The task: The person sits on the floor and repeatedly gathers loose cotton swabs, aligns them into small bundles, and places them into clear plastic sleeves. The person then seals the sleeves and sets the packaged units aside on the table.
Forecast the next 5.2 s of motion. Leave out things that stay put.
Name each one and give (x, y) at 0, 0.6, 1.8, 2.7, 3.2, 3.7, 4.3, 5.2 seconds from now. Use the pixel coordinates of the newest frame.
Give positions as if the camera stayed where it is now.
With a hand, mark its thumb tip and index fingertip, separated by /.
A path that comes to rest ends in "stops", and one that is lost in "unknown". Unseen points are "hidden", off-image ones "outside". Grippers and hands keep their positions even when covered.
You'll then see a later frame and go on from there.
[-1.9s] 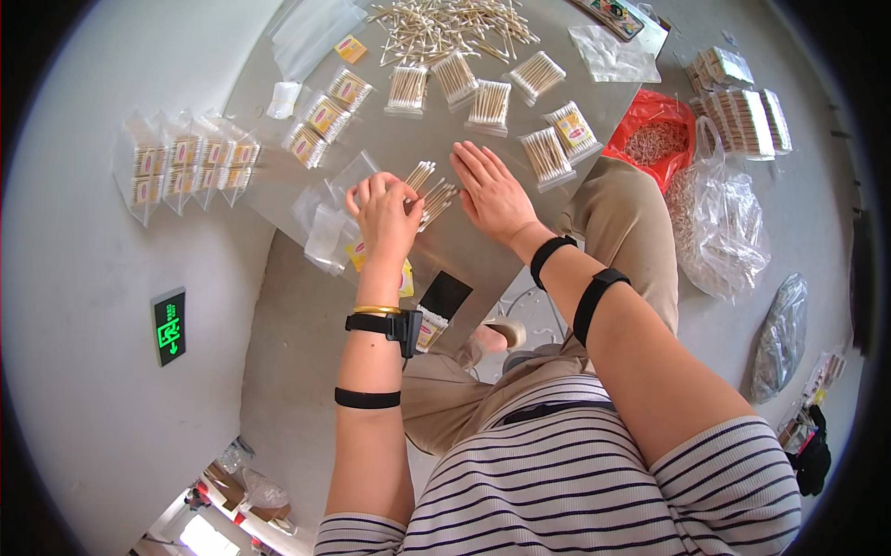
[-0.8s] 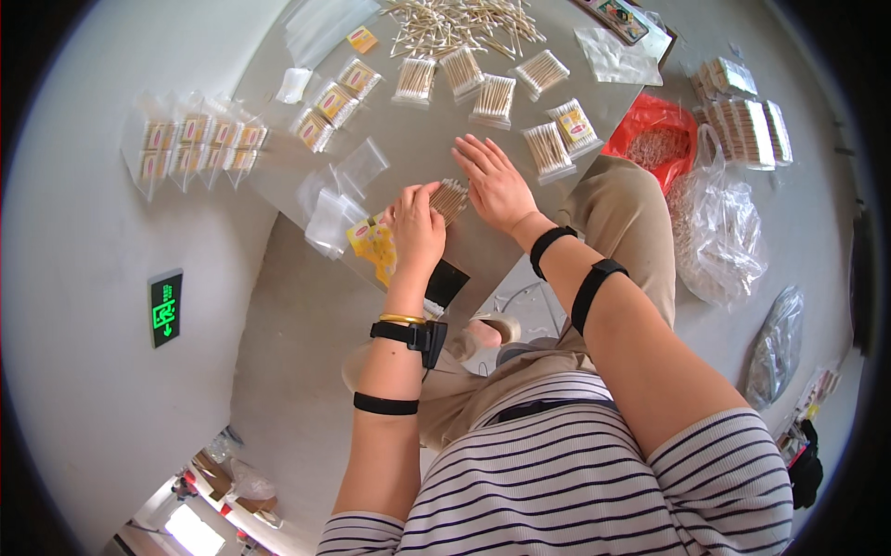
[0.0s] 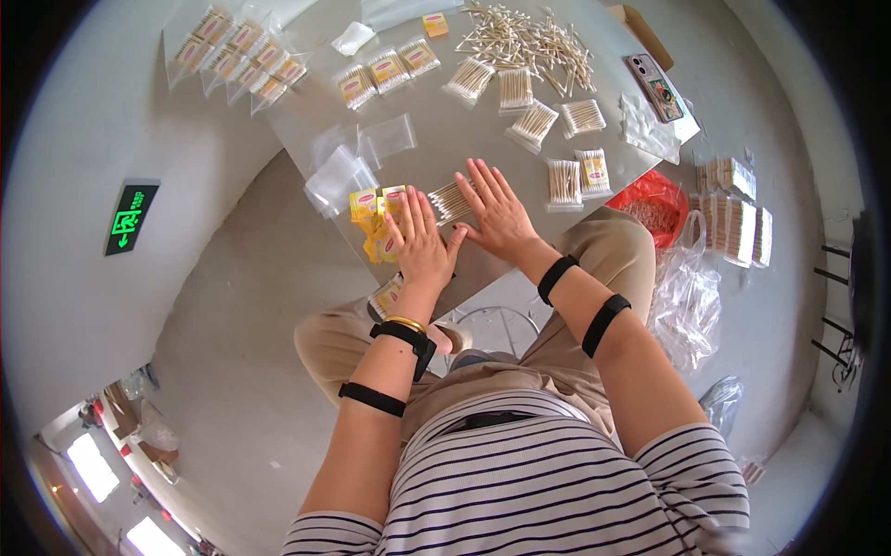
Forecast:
left hand: (463, 228)/(418, 193) (447, 222)/(411, 191) (446, 232)/(426, 211) (446, 238)/(427, 217) (445, 242)/(429, 220) (432, 253)/(414, 232) (435, 242)/(418, 217) (437, 230)/(426, 205)

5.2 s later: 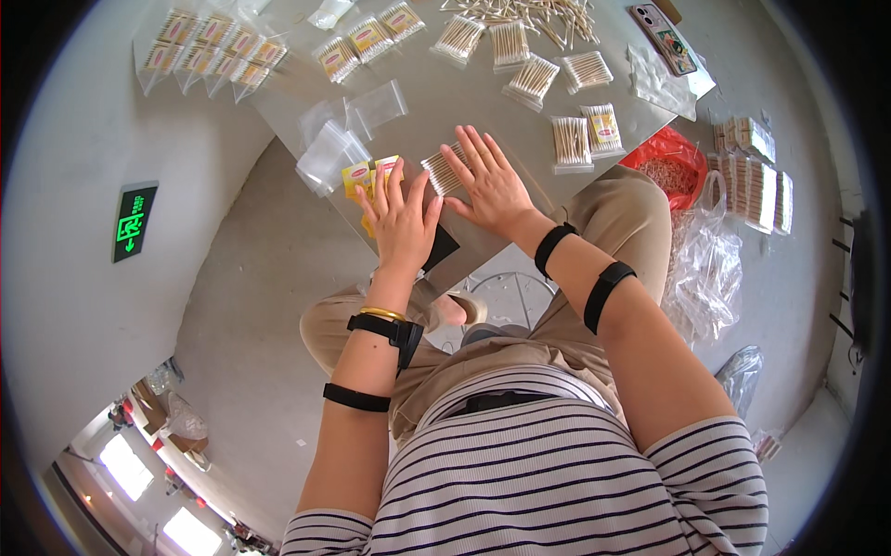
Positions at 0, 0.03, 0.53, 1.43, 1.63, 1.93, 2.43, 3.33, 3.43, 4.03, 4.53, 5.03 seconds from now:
left hand: (438, 199)/(425, 174) (438, 199)/(425, 173) (444, 206)/(428, 178) (445, 210)/(428, 182) (447, 216)/(432, 186) (448, 215)/(435, 185) (451, 221)/(436, 191) (434, 198)/(422, 172) (441, 181)/(431, 158) (446, 178)/(435, 153) (378, 215)/(364, 196) (370, 277)/(359, 263)

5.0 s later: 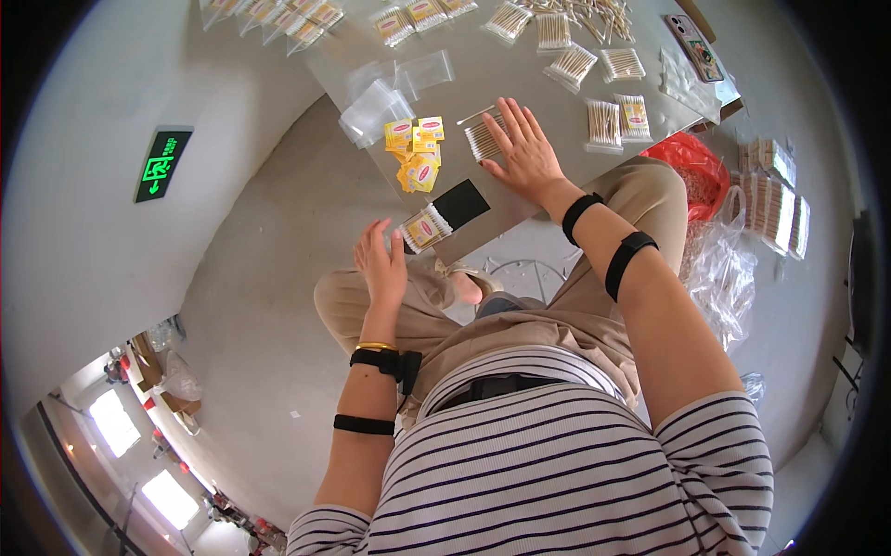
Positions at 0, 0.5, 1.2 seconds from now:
left hand: (397, 234)/(387, 220) (472, 153)/(457, 127) (438, 153)/(413, 124)

